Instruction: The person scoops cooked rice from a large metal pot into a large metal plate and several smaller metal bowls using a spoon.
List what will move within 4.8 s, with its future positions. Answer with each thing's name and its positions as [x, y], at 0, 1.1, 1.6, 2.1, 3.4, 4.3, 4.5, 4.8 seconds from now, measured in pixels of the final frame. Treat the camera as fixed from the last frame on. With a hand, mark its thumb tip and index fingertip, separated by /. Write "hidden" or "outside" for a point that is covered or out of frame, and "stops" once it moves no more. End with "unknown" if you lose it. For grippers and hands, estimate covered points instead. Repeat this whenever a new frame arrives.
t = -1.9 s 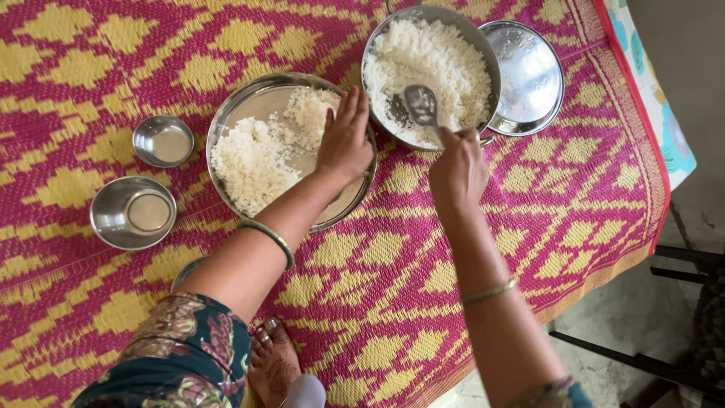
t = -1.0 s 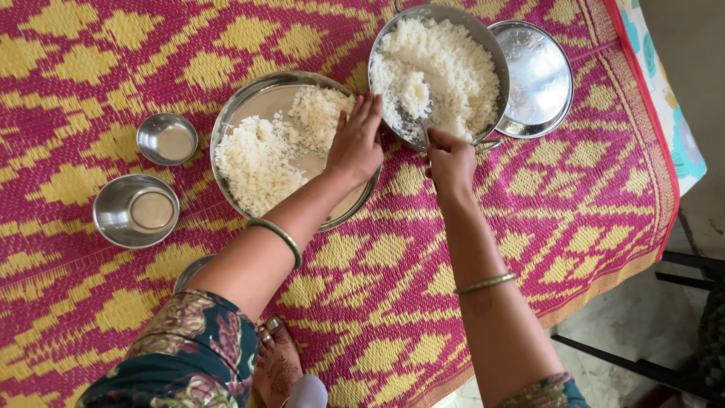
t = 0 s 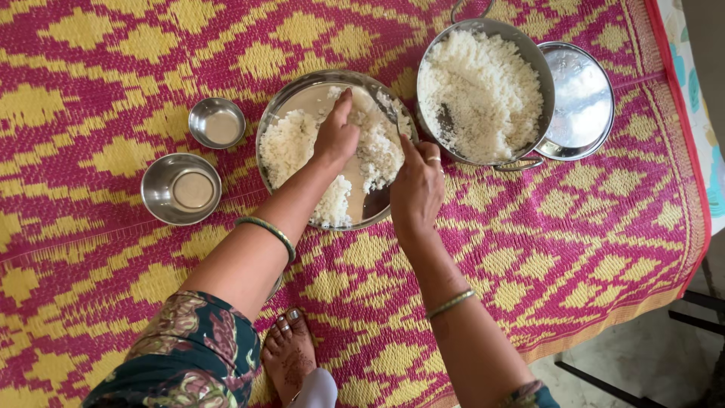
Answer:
metal serving spoon: [393, 119] [450, 123] [443, 132] [414, 130] [449, 122] [396, 147] [430, 126] [472, 114]
left hand: [351, 126]/[348, 84] [379, 118]/[388, 94] [355, 85]/[359, 81] [335, 89]/[340, 85] [391, 143]/[417, 109] [329, 116]/[334, 72] [350, 115]/[349, 75] [434, 126]/[420, 71]
right hand: [411, 159]/[405, 139] [467, 149]/[456, 130] [451, 173]/[453, 150] [425, 164]/[417, 137] [458, 152]/[453, 131] [416, 189]/[411, 170] [444, 180]/[439, 158] [495, 143]/[482, 123]

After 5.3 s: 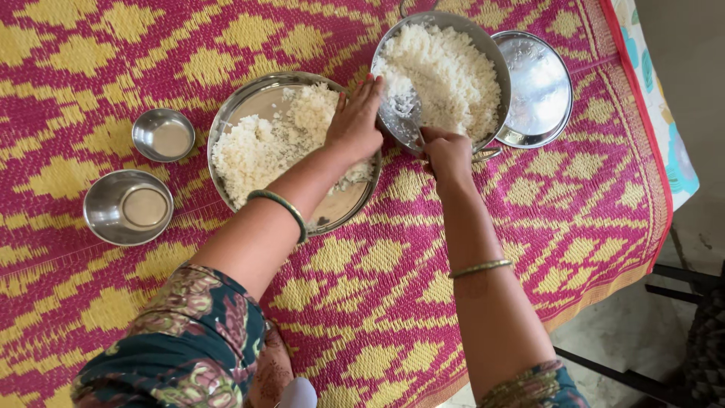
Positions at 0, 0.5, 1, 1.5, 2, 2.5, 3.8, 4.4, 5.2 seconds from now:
metal serving spoon: [412, 122] [370, 134] [387, 123] [418, 134] [415, 123] [377, 128] [460, 86] [448, 108] [450, 104]
left hand: [365, 131]/[379, 74] [324, 111]/[335, 65] [317, 114]/[320, 69] [378, 118]/[378, 82] [359, 131]/[375, 72] [320, 111]/[319, 54] [380, 126]/[398, 86] [412, 92]/[419, 52] [411, 76]/[428, 42]
right hand: [428, 147]/[420, 127] [399, 171]/[386, 151] [408, 175]/[403, 155] [441, 155]/[435, 164] [431, 149]/[428, 131] [401, 168]/[397, 153] [472, 118]/[469, 122] [466, 124]/[458, 123] [455, 132]/[462, 141]

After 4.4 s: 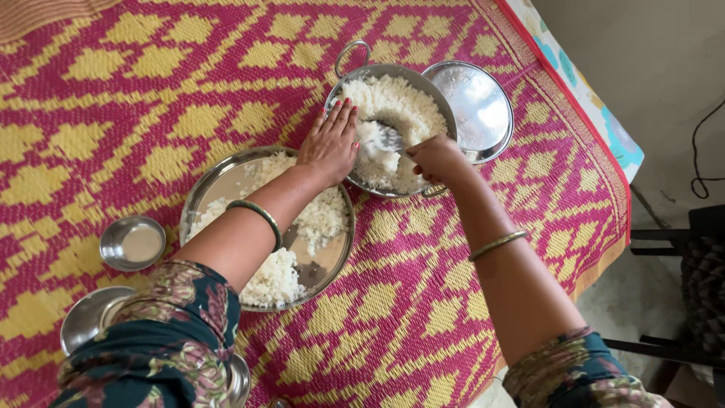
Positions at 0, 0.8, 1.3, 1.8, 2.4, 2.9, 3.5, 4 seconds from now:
metal serving spoon: [393, 145] [394, 140] [403, 155] [383, 144] [391, 95] [408, 104] [393, 154] [403, 156]
left hand: [357, 142]/[353, 106] [352, 128]/[358, 95] [347, 118]/[354, 84] [323, 115]/[348, 77] [325, 103]/[352, 63] [330, 110]/[351, 67] [329, 105]/[346, 71] [339, 119]/[346, 85]
right hand: [413, 154]/[407, 156] [406, 163]/[415, 170] [425, 161]/[418, 161] [409, 153]/[395, 148] [417, 113]/[411, 105] [438, 124]/[423, 119] [424, 159]/[416, 163] [426, 162]/[412, 160]

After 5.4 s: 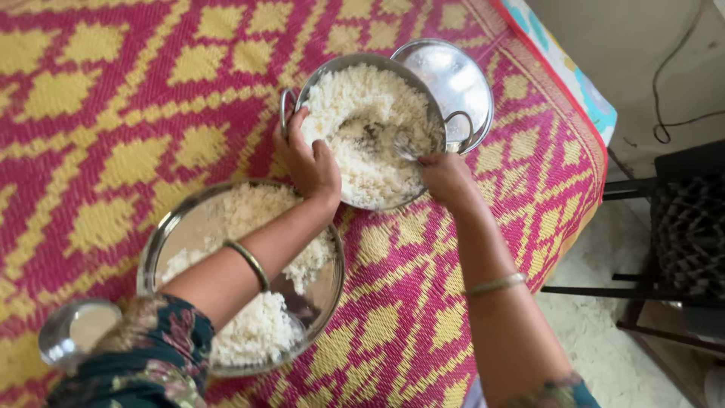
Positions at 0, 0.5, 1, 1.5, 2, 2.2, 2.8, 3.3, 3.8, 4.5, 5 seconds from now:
metal serving spoon: [412, 154] [366, 126] [333, 139] [337, 153] [351, 148] [359, 110] [331, 105] [362, 102] [375, 120] [377, 92] [356, 115]
two-handled metal pot of rice: [369, 131] [365, 120] [360, 134] [352, 140] [350, 134] [346, 133] [348, 128] [350, 136] stops
left hand: [312, 145]/[305, 109] [304, 137]/[296, 105] [307, 172]/[276, 125] [294, 184]/[260, 125] [294, 180]/[263, 119] [293, 176]/[257, 122] [297, 180]/[267, 127] [305, 187]/[274, 132] [299, 186]/[270, 136] stops
right hand: [427, 172]/[420, 161] [388, 143]/[377, 136] [359, 146]/[345, 139] [368, 158]/[354, 159] [377, 149]/[365, 152] [381, 112]/[373, 111] [346, 104]/[352, 103] [373, 109]/[376, 109] [397, 131]/[389, 135] [397, 97]/[397, 94] [396, 127]/[379, 126]

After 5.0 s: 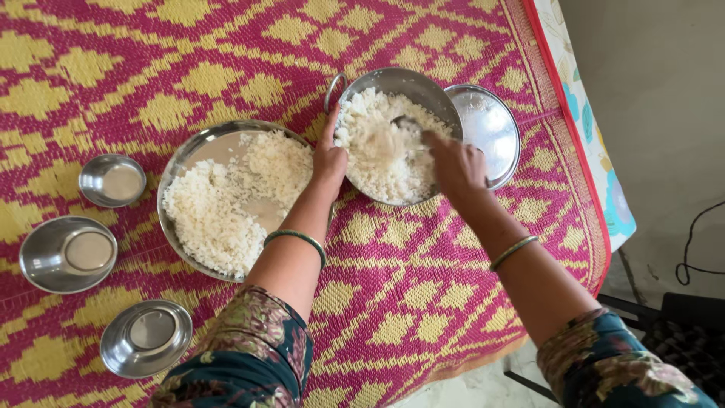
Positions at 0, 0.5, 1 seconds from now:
metal serving spoon: [412, 126] [389, 106] [413, 167]
right hand: [441, 150]/[427, 145] [412, 107]/[393, 112] [421, 166]/[424, 175]

